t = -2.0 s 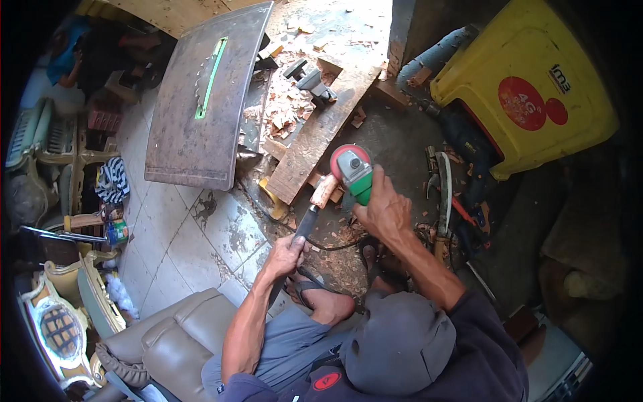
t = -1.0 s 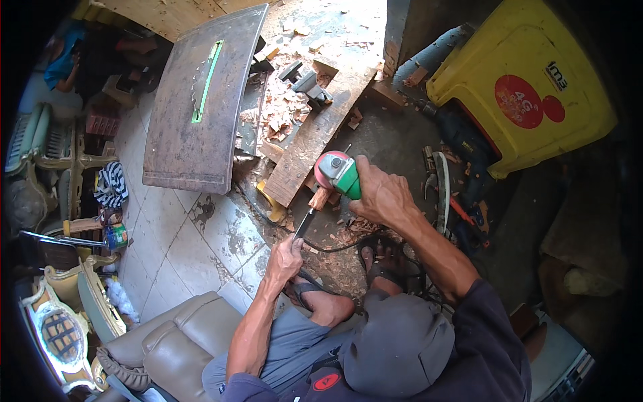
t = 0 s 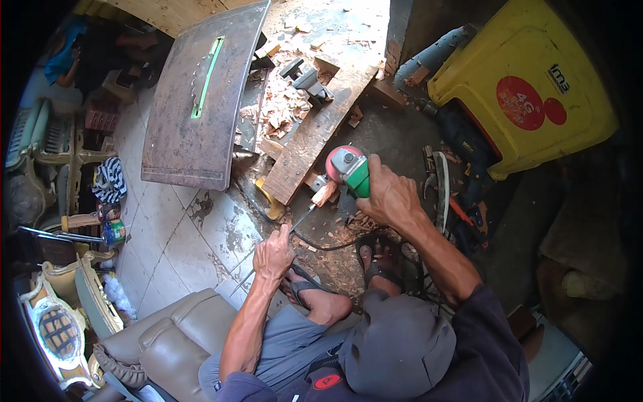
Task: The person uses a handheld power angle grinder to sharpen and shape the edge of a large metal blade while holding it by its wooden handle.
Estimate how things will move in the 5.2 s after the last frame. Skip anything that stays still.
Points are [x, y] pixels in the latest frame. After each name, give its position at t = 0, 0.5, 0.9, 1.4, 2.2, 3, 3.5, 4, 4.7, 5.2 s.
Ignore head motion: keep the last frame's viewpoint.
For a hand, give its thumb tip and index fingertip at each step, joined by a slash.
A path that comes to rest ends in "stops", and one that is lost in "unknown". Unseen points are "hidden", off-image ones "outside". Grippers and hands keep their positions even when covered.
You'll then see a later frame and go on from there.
green angle grinder with red disc: [357, 177] [393, 178] [361, 194] [358, 192] [358, 190] [352, 187] [358, 192] [349, 191] stops
machete with curved wooden handle: [284, 237] [272, 228] [264, 233] [267, 233] [271, 235] [234, 216] [242, 228] [240, 232] [248, 238] [252, 242]
left hand: [286, 239]/[285, 232] [287, 229]/[272, 225] [280, 234]/[265, 232] [282, 232]/[269, 233] [290, 237]/[271, 235] [255, 225]/[236, 216] [256, 231]/[240, 229] [253, 236]/[241, 231] [258, 240]/[250, 241] [263, 241]/[257, 244]
right hand: [364, 201]/[374, 168] [389, 198]/[409, 161] [366, 213]/[378, 172] [361, 217]/[374, 175] [363, 216]/[372, 176] [362, 208]/[361, 164] [364, 212]/[370, 171] [358, 213]/[360, 170] [359, 213]/[365, 172] [354, 212]/[361, 173]

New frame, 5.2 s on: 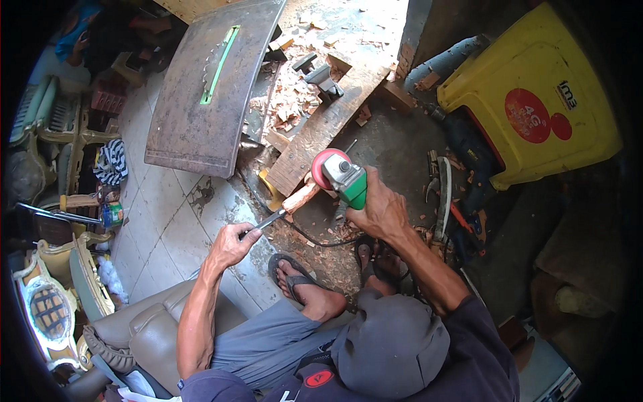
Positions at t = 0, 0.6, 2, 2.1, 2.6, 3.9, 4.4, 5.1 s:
green angle grinder with red disc: [352, 186] [352, 186] [333, 173] [334, 175] [339, 178] stops
machete with curved wooden handle: [250, 232] [252, 233] [249, 232] [250, 232] [251, 232] [262, 240] [265, 241] [254, 239]
left hand: [262, 232]/[255, 234] [260, 231]/[255, 237] [260, 235]/[252, 234] [261, 235]/[252, 234] [260, 232]/[256, 233] [263, 234]/[271, 254] [265, 235]/[275, 255] [268, 237]/[256, 243]
right hand: [355, 209]/[365, 170] [357, 210]/[369, 172] [344, 200]/[348, 165] [343, 199]/[347, 164] [346, 200]/[354, 162] [341, 200]/[356, 162] [344, 205]/[359, 167] [347, 208]/[354, 169]

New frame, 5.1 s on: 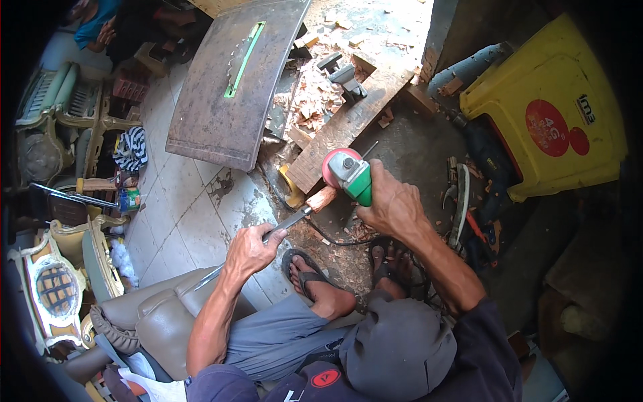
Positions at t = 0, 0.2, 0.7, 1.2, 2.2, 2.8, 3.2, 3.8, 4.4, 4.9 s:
green angle grinder with red disc: [358, 181] [356, 182] [351, 188] [351, 189] [423, 181] [429, 191] [401, 179] [376, 165] [373, 164] [375, 160]
machete with curved wooden handle: [270, 233] [270, 234] [269, 235] [268, 236] [318, 191] [342, 193] [337, 230] stops
left hand: [284, 232]/[272, 237] [285, 233]/[272, 237] [285, 233]/[269, 239] [285, 234]/[269, 241] [310, 184]/[335, 195] [331, 172]/[355, 184] [323, 218]/[355, 226] [324, 222]/[353, 236] stops
right hand: [364, 210]/[374, 172] [364, 211]/[374, 173] [360, 211]/[367, 173] [361, 211]/[369, 176] [406, 199]/[434, 179] [406, 208]/[440, 187] [391, 200]/[416, 170] [372, 189]/[392, 149] [370, 185]/[393, 149] [372, 181]/[395, 147]

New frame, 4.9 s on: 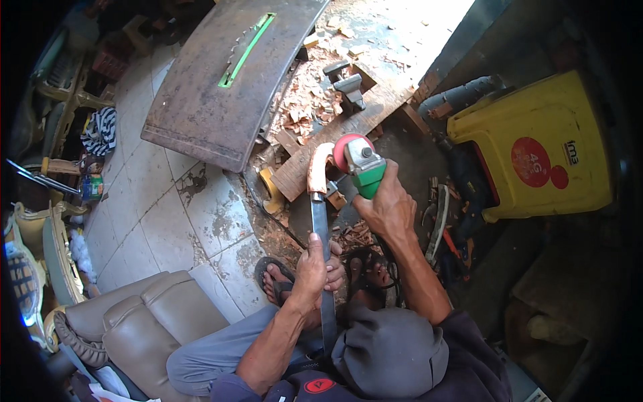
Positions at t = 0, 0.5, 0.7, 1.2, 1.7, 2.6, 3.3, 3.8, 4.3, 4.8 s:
green angle grinder with red disc: [369, 174] [372, 167] [374, 171] [359, 179] [354, 184] [356, 180] [356, 173] [356, 175] [356, 185] [354, 187]
machete with curved wooden handle: [323, 240] [319, 240] [314, 239] [311, 239] [314, 236] [311, 238] stops
left hand: [313, 233]/[338, 251] [310, 235]/[334, 253] [306, 236]/[330, 256] [303, 232]/[329, 251] [305, 227]/[331, 246] [303, 227]/[328, 248] [301, 230]/[326, 249] [302, 230]/[326, 249] [299, 227]/[325, 245] [299, 226]/[325, 244]
right hand: [363, 195]/[389, 163] [365, 190]/[389, 160] [364, 191]/[388, 161] [352, 199]/[379, 165] [351, 207]/[374, 171] [351, 200]/[376, 163] [350, 193]/[374, 154] [352, 197]/[378, 159] [350, 208]/[377, 173] [349, 210]/[375, 173]

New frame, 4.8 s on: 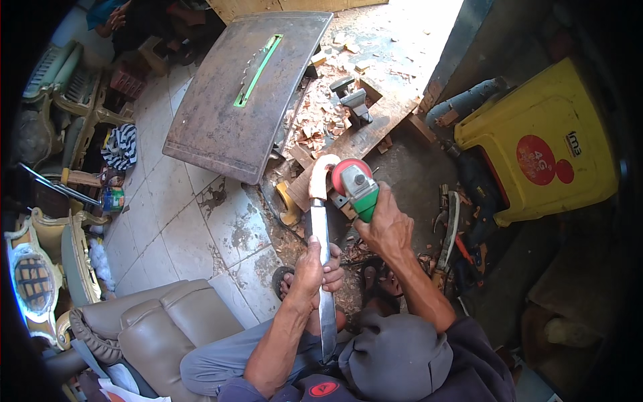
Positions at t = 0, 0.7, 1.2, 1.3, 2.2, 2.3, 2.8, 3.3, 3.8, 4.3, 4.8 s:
green angle grinder with red disc: [364, 197] [372, 197] [360, 194] [360, 195] [367, 190] [362, 189] [369, 196] [359, 197] [374, 197] [383, 203] [377, 201]
machete with curved wooden handle: [321, 248] [322, 249] [320, 250] [320, 250] [319, 248] [319, 249] [319, 250] [316, 250] [309, 255] [254, 208] [236, 130]
left hand: [312, 235]/[337, 252] [311, 237]/[336, 252] [311, 238]/[335, 255] [310, 238]/[335, 255] [311, 238]/[332, 257] [311, 238]/[332, 257] [310, 237]/[332, 256] [308, 238]/[331, 255] [293, 231]/[319, 232] [265, 214]/[285, 189] [266, 143]/[267, 163]
right hand: [359, 219]/[382, 182] [366, 220]/[389, 184] [360, 219]/[380, 179] [360, 218]/[381, 178] [363, 211]/[384, 175] [363, 210]/[383, 173] [365, 219]/[387, 181] [359, 221]/[379, 181] [369, 219]/[392, 184] [374, 224]/[401, 192] [368, 221]/[393, 183]

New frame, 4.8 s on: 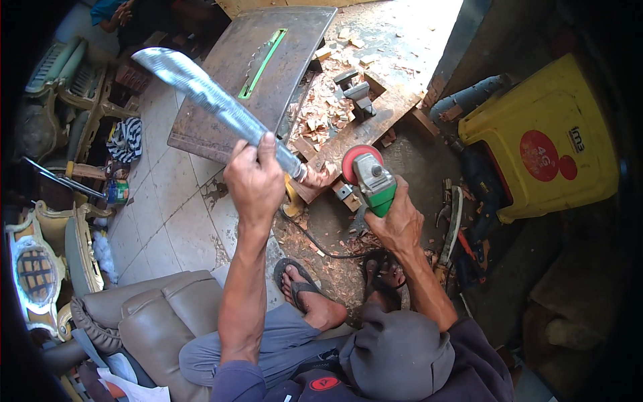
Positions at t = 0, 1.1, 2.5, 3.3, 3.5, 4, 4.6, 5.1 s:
green angle grinder with red disc: [379, 193] [353, 179] [348, 176] [343, 174] [349, 166] [353, 174] [352, 179] [357, 179]
machete with curved wooden handle: [239, 120] [243, 112] [240, 111] [243, 106] [238, 110] [232, 127] [228, 138] [228, 141]
left hand: [268, 132]/[270, 153] [265, 122]/[266, 141] [272, 130]/[271, 150] [278, 130]/[275, 148] [274, 132]/[273, 150] [256, 135]/[262, 155] [243, 136]/[254, 154] [244, 140]/[255, 157]
right hand: [370, 213]/[395, 176] [353, 200]/[372, 159] [349, 195]/[367, 154] [347, 193]/[361, 154] [347, 191]/[364, 152] [351, 195]/[369, 159] [353, 199]/[372, 158] [355, 201]/[374, 162]

